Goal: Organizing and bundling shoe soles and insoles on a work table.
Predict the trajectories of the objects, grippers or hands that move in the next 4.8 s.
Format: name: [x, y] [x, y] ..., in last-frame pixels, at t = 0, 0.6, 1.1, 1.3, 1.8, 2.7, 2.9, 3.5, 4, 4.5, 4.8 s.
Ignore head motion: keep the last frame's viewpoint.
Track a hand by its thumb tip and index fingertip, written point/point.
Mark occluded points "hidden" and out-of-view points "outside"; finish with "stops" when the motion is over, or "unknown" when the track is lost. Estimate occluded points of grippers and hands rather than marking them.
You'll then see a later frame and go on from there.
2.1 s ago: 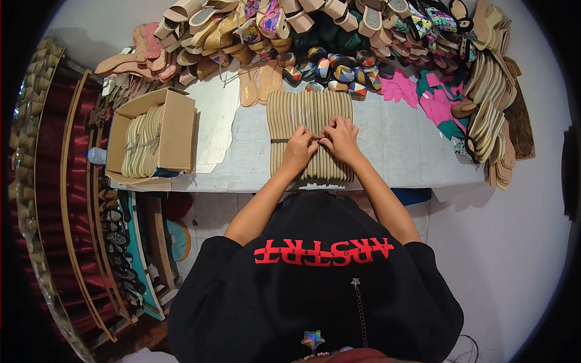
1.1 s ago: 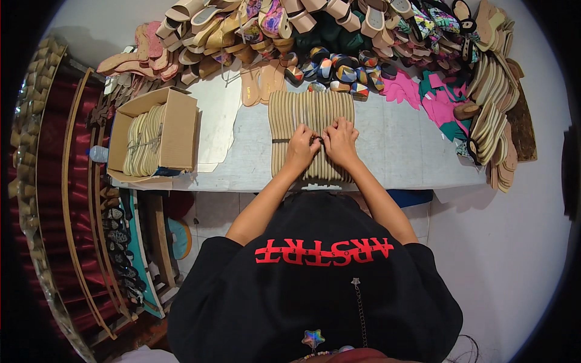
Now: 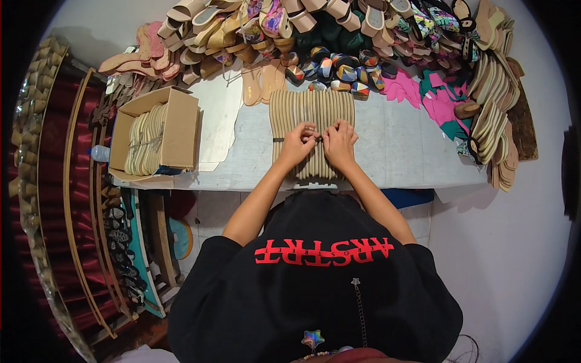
tied bundle of beige insoles: [313, 135] [313, 135] [313, 135] [313, 135] [313, 135] [313, 135] [313, 136] [305, 135] [165, 119] [133, 136] [136, 139]
left hand: [314, 139]/[314, 129] [318, 136]/[315, 117] [317, 138]/[315, 115] [317, 137]/[314, 114] [318, 136]/[311, 115] [285, 136]/[268, 126] [285, 149]/[274, 148] [285, 157]/[274, 153] [156, 146]/[149, 142] [123, 150]/[121, 148] [128, 150]/[123, 145]
right hand: [325, 138]/[327, 135] [325, 138]/[327, 135] [324, 138]/[326, 135] [324, 138]/[326, 134] [325, 136]/[327, 133] [347, 135]/[358, 131] [336, 147]/[350, 139] [324, 149]/[338, 139] [189, 126]/[210, 105] [135, 144]/[157, 127] [140, 147]/[162, 132]

